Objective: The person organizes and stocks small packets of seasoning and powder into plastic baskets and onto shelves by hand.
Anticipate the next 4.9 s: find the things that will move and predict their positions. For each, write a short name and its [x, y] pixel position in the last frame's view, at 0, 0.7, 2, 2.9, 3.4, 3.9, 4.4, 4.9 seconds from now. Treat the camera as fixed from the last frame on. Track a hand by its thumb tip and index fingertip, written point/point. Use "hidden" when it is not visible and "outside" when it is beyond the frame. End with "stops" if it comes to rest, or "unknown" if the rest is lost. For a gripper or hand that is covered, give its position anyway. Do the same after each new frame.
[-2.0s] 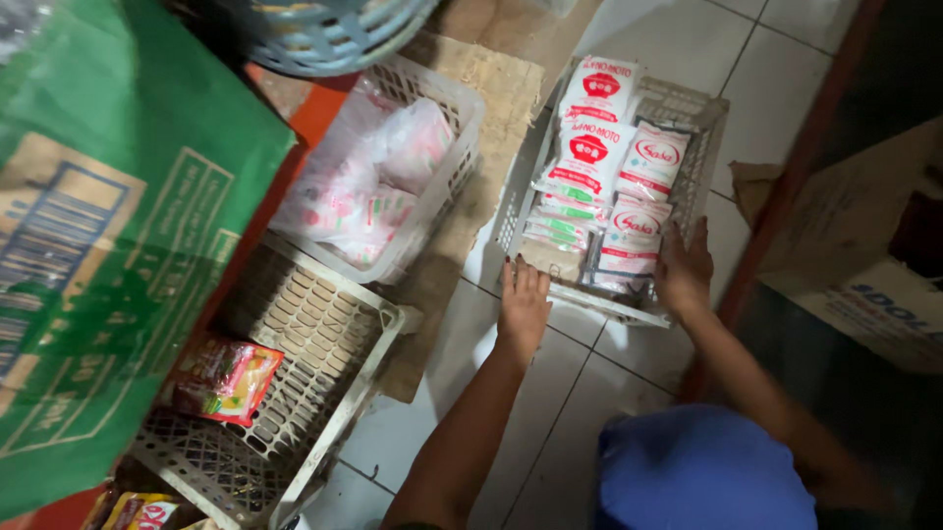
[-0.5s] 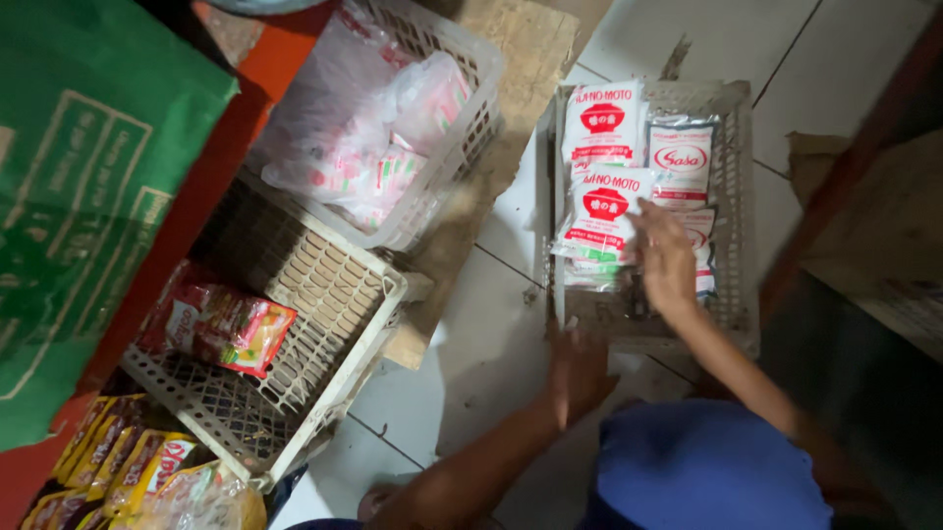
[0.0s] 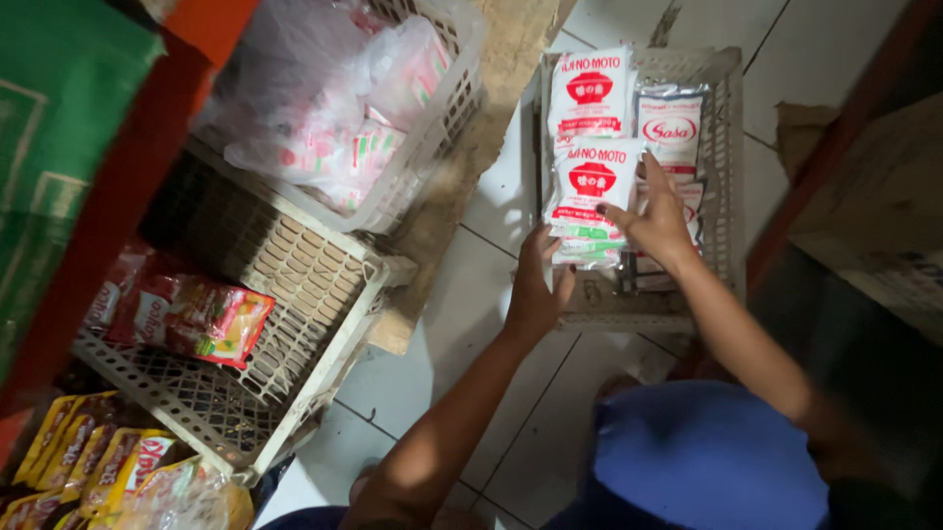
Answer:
gray plastic basket of seasoning packets: [639, 188] [639, 188] [639, 188] [639, 188] [639, 188] [631, 203] [627, 218] [631, 220]
white and red Ajinomoto packet: [592, 187] [603, 277] [583, 226] [591, 211] stops
bunch of small Ajinomoto packets: [586, 247] [596, 291] [595, 301] [577, 269] [577, 277] [581, 300] stops
left hand: [572, 272]/[548, 228] [571, 291]/[569, 272] [590, 318]/[579, 292] [578, 282]/[581, 241] [583, 271]/[571, 233] [553, 250]/[540, 252] [543, 271]/[530, 276] [547, 251]/[534, 259]
right hand: [600, 215]/[646, 155] [627, 286]/[625, 268] [592, 234]/[607, 215] [578, 283]/[572, 244] [583, 280]/[574, 248] [708, 254]/[729, 253] [711, 255]/[724, 262] [706, 256]/[726, 263]

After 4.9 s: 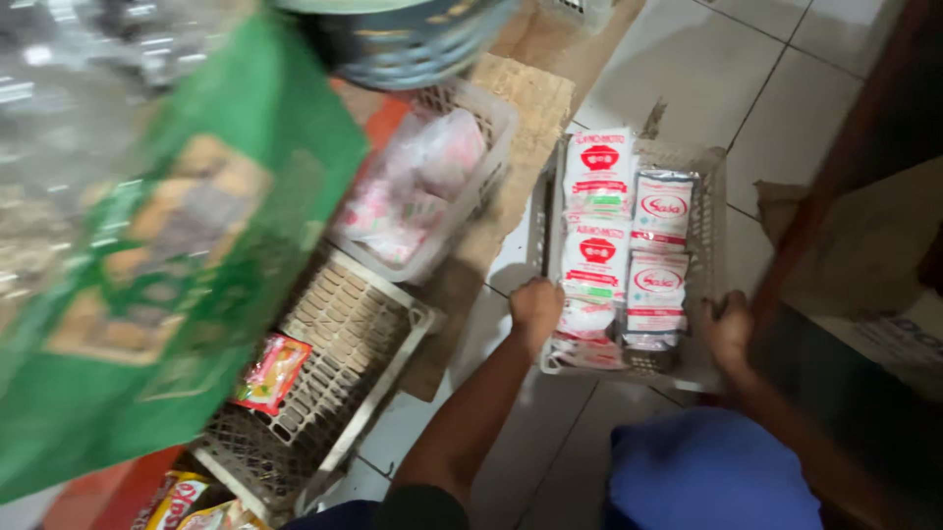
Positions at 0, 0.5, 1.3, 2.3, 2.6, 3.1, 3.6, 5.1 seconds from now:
gray plastic basket of seasoning packets: [634, 262] [629, 257] [658, 257] [664, 251] [649, 226] [628, 160] [615, 153] [655, 97]
left hand: [560, 289]/[548, 296] [555, 292]/[540, 291] [577, 262]/[569, 270] [571, 235]/[558, 241] [546, 229]/[535, 236] [543, 187]/[532, 198] [529, 179]/[519, 192] [565, 156]/[575, 173]
right hand: [702, 294]/[719, 300] [693, 295]/[715, 300] [728, 268]/[741, 282] [750, 261]/[750, 266] [732, 241]/[737, 246] [663, 101]/[683, 111] [649, 101]/[675, 111] [492, 71]/[478, 44]

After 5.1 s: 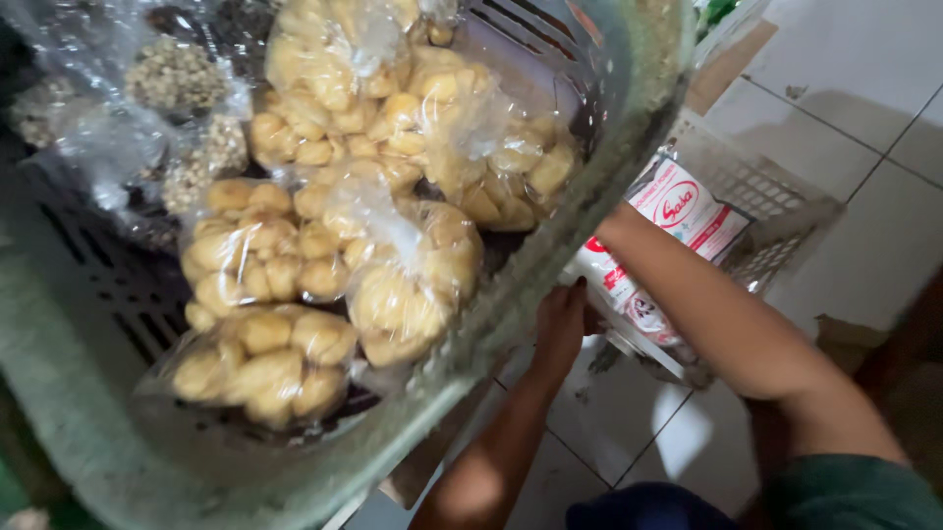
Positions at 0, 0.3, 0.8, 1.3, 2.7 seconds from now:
gray plastic basket of seasoning packets: [693, 250] [707, 242] [708, 253] [676, 240] [568, 195]
left hand: [581, 284]/[590, 302] [587, 276]/[597, 300] [579, 262]/[590, 268] [577, 288]/[562, 289] [409, 361]/[410, 352]
right hand: [514, 183]/[505, 151] [574, 208]/[571, 162] [766, 274]/[773, 261] [687, 266]/[739, 234] [464, 321]/[456, 307]

